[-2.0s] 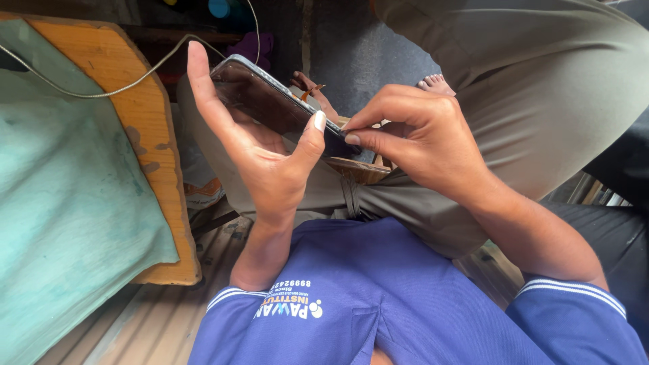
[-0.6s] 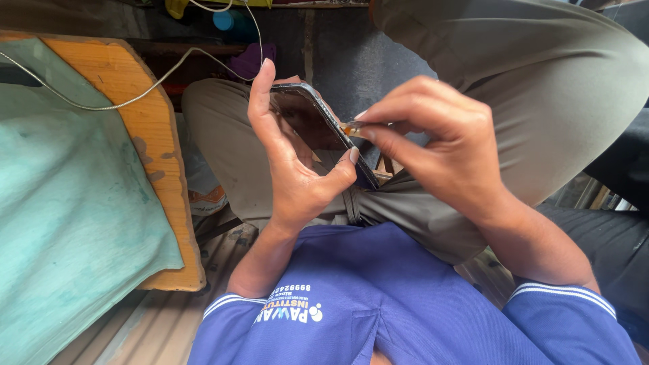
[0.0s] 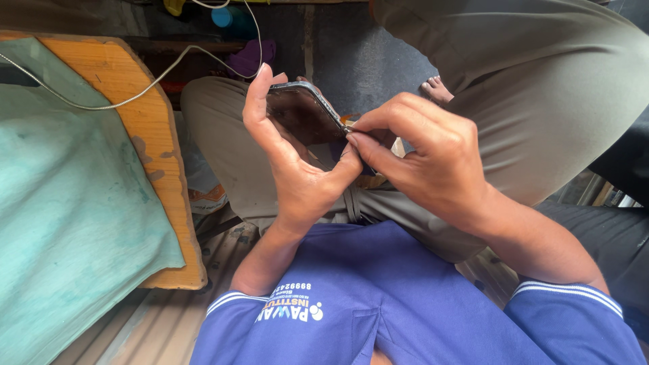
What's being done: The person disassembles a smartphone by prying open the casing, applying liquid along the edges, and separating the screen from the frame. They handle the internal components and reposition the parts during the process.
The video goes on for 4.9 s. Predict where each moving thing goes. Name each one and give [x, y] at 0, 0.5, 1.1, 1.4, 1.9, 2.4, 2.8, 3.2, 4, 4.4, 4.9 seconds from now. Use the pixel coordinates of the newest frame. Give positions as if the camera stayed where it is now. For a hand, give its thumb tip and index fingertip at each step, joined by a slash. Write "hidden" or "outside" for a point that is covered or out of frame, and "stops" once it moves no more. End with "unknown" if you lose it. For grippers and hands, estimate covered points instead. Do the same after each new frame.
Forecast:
phone display panel with orange flex cable: [312, 126] [323, 133] [340, 144] [335, 146] [323, 145] [315, 148] [329, 159] [306, 152] [300, 156] [299, 154] [294, 153]
black smartphone frame: [322, 120] [332, 127] [346, 137] [342, 137] [331, 135] [323, 138] [340, 158] [314, 146] [312, 149] [311, 148] [308, 145]
steel razor blade: [349, 126] [351, 121] [357, 113] [355, 125] [351, 137] [350, 143] [351, 126] [342, 133] [327, 145] [325, 142] [323, 140]
left hand: [357, 144]/[267, 83] [363, 146]/[281, 92] [378, 163]/[308, 101] [370, 164]/[297, 102] [372, 163]/[285, 100] [361, 167]/[263, 94] [348, 160]/[301, 78] [305, 141]/[274, 71] [306, 156]/[261, 67] [307, 159]/[259, 78] [309, 161]/[253, 78]
right hand: [354, 136]/[361, 125] [356, 124]/[364, 121] [360, 121]/[370, 112] [359, 131]/[367, 119] [353, 142]/[361, 135] [354, 145]/[360, 136] [362, 130]/[364, 117] [364, 127]/[341, 125] [325, 181]/[315, 128] [327, 185]/[312, 123] [324, 187]/[310, 121]

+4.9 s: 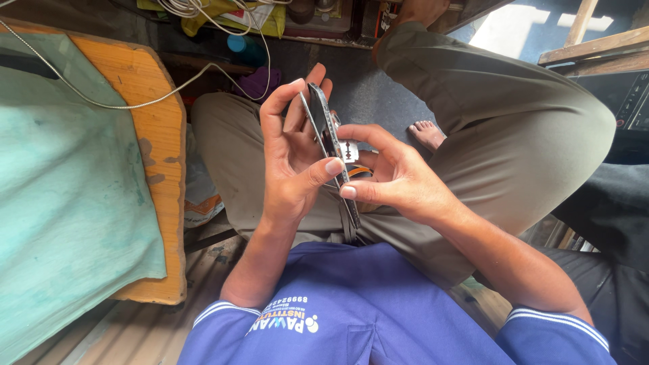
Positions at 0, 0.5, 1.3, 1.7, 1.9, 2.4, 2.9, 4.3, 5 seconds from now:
phone display panel with orange flex cable: [324, 158] [323, 160] [309, 156] [297, 155] [294, 156] [282, 155] [272, 156] [231, 151] [206, 160]
black smartphone frame: [336, 153] [335, 158] [336, 155] [332, 154] [331, 153] [336, 154] [340, 153] [350, 154] [356, 149]
steel razor blade: [348, 151] [352, 149] [360, 148] [359, 150] [359, 149] [361, 150] [364, 150] [368, 149] [374, 152]
left hand: [339, 166]/[295, 89] [338, 179]/[285, 100] [328, 189]/[263, 102] [312, 186]/[237, 93] [308, 187]/[231, 92] [296, 191]/[208, 98] [283, 195]/[194, 104] [234, 173]/[142, 98] [204, 183]/[97, 117]
right hand: [347, 192]/[335, 134] [346, 198]/[336, 129] [351, 211]/[342, 130] [351, 209]/[341, 130] [351, 209]/[340, 131] [353, 211]/[342, 132] [356, 207]/[348, 129] [360, 206]/[353, 129] [363, 205]/[361, 127]

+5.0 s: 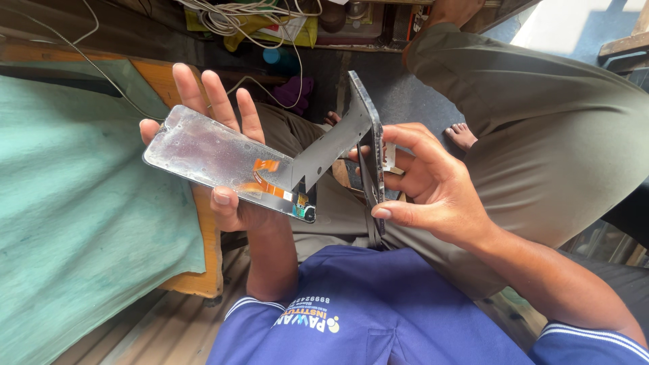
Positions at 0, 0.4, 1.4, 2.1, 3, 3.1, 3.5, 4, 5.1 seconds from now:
phone display panel with orange flex cable: [231, 165] [222, 166] [225, 166] [261, 171] [287, 206] [286, 205] [297, 197] [269, 190] [175, 203]
black smartphone frame: [370, 154] [379, 146] [399, 156] outside [410, 181] [411, 179] [409, 171] [364, 140] [163, 94]
left hand: [228, 186]/[142, 129] [219, 185]/[133, 128] [208, 178]/[159, 114] [239, 178]/[217, 118] [251, 207]/[348, 136] [250, 204]/[350, 137] [261, 197]/[356, 112] [236, 185]/[297, 104] [118, 214]/[151, 136]
right hand: [378, 209]/[376, 133] [382, 207]/[380, 127] [392, 222]/[416, 118] [641, 242]/[518, 142] [479, 183]/[382, 166] [484, 177]/[384, 166] [485, 164]/[395, 156] [425, 116]/[401, 130] [232, 78]/[230, 76]

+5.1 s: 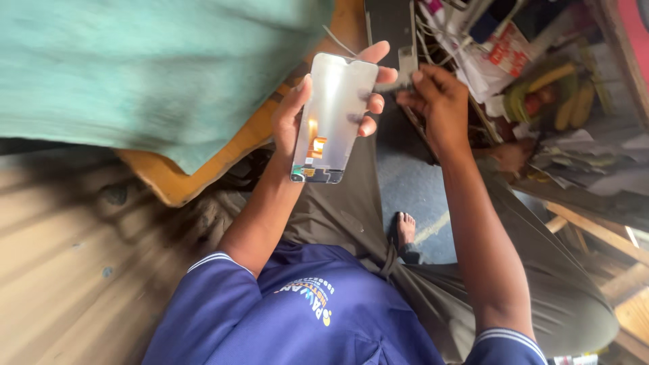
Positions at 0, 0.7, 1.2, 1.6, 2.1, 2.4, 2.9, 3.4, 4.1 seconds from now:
phone display panel with orange flex cable: [333, 119] [324, 100] [329, 98] [327, 97] [375, 182] [391, 203] [452, 169] [455, 198] [451, 219]
black smartphone frame: [390, 30] [361, 14] [373, 22] [374, 24] [393, 30] [407, 35] [437, 45] stops
left hand: [301, 77]/[374, 53] [277, 59]/[359, 34] [287, 54]/[359, 35] [286, 48]/[355, 27] [409, 156]/[434, 158] [449, 198]/[444, 222] [410, 127]/[440, 108] [455, 176]/[464, 153] [465, 199]/[480, 179]
right hand: [419, 75]/[411, 69] [386, 31]/[387, 26] [390, 30]/[395, 24] [396, 23]/[397, 22] [474, 154]/[474, 136] [441, 209]/[438, 196] [485, 199]/[472, 193] [493, 218]/[480, 206] [463, 249]/[461, 234]

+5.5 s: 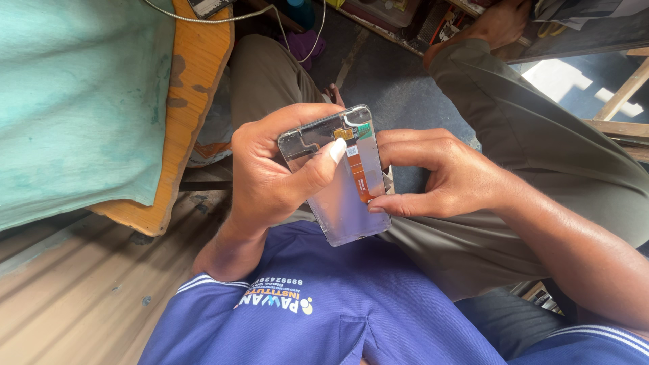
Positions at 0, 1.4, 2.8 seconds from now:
phone display panel with orange flex cable: [337, 176] [333, 166] [335, 160]
left hand: [335, 147]/[341, 118] [329, 135]/[330, 109] [334, 138]/[335, 107]
right hand: [379, 211]/[362, 177] [388, 206]/[363, 178] [383, 190]/[368, 170]

